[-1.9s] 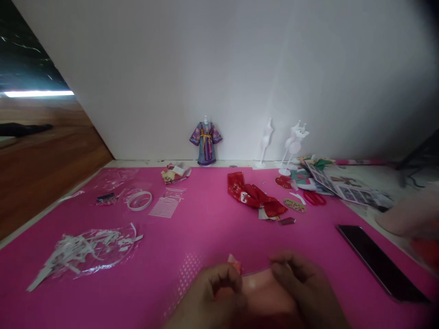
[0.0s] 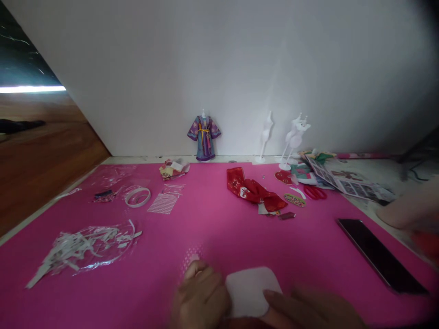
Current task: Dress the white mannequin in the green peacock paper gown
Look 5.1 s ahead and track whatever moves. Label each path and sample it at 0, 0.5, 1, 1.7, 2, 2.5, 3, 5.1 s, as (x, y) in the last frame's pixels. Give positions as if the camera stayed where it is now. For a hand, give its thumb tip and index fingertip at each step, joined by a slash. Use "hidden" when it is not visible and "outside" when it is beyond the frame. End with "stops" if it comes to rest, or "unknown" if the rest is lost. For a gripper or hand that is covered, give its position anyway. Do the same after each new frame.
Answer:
orange fabric skirt piece: (252, 294) (266, 282) (227, 289) (234, 265) (232, 270) (230, 267) (238, 269) (226, 265)
left hand: (219, 285)/(217, 316) (201, 288)/(206, 287) (153, 257)/(150, 259) (207, 290)/(212, 265) (193, 295)/(201, 264) (207, 311)/(217, 277) (227, 248)/(225, 253) (179, 229)/(184, 230)

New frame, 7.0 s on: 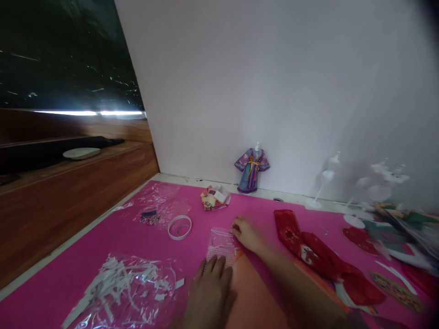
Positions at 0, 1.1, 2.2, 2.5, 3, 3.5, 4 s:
sheet of pearl stickers: (222, 247) (221, 249) (227, 261) (227, 264) (224, 269) stops
left hand: (231, 290)/(233, 272) (234, 292)/(236, 274) (225, 269)/(229, 273) (215, 257)/(220, 249) (213, 257)/(215, 262) (208, 253)/(210, 260) (206, 256)/(204, 262)
right hand: (231, 229)/(232, 231) (228, 241)/(224, 243) (226, 241)/(224, 243) (225, 245)/(223, 247) (225, 247)/(221, 245) (227, 260)/(221, 265) unknown

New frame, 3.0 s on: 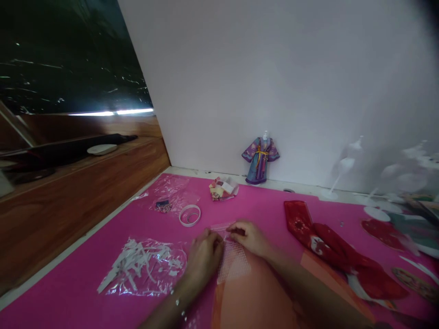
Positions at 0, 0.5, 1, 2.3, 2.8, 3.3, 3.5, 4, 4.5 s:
left hand: (219, 242)/(222, 247) (215, 239)/(217, 245) (213, 241)/(212, 247) (211, 240)/(214, 245) (208, 246)/(214, 245) (205, 247)/(211, 243) (208, 245)/(213, 242) (216, 250)/(221, 249) (224, 236)/(224, 241)
right hand: (232, 234)/(228, 232) (233, 246)/(228, 250) unknown

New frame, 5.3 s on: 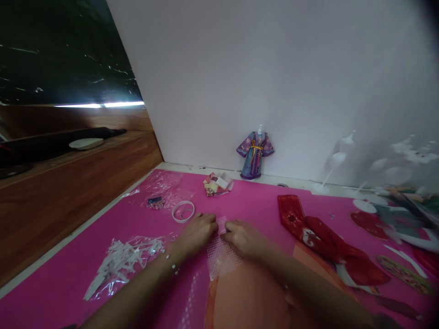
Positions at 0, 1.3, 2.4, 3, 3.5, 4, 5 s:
orange fabric skirt piece: (250, 294) (250, 294) (250, 294) (254, 305) (264, 308) (266, 297) (268, 290)
sheet of pearl stickers: (221, 249) (221, 248) (218, 225) stops
left hand: (216, 231)/(214, 236) (210, 247)/(213, 246) (237, 275)/(244, 265) outside/(254, 320) (304, 307)/(300, 313) outside/(353, 303) outside
right hand: (226, 239)/(230, 244) (240, 232)/(232, 234) unknown

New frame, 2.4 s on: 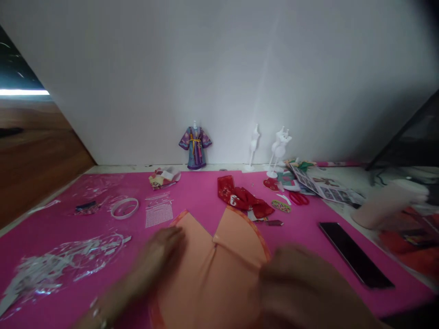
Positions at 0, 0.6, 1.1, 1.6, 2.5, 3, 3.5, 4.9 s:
orange fabric skirt piece: (214, 274) (213, 276) (219, 273) (215, 261) (212, 252) (223, 250) (221, 247) hidden
small dark red fabric strip: (274, 223) (274, 223) (274, 223) (274, 223) hidden hidden (233, 271) (270, 228)
left hand: (175, 242)/(184, 235) (186, 279)/(190, 269) (222, 244)/(218, 248) (230, 220)/(218, 217) (248, 267)/(252, 242) (239, 282)/(233, 282) (231, 282)/(232, 275) unknown
right hand: (259, 312)/(251, 309) (267, 305)/(255, 290) (269, 315)/(258, 298) (250, 270)/(249, 284) (259, 252)/(258, 254) (240, 276)/(243, 277) (231, 258)/(232, 261) (273, 223)/(269, 232)

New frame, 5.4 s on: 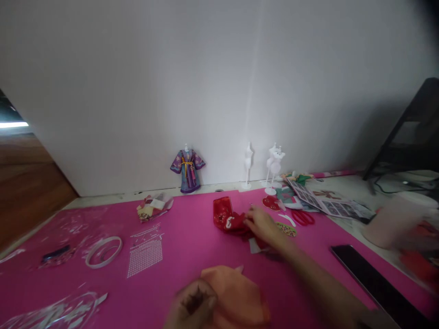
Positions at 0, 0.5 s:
red patterned fabric: (231, 220) (229, 240)
left hand: (217, 295)/(209, 308) (195, 277)/(196, 273)
right hand: (245, 220)/(245, 224) (235, 201)/(237, 209)

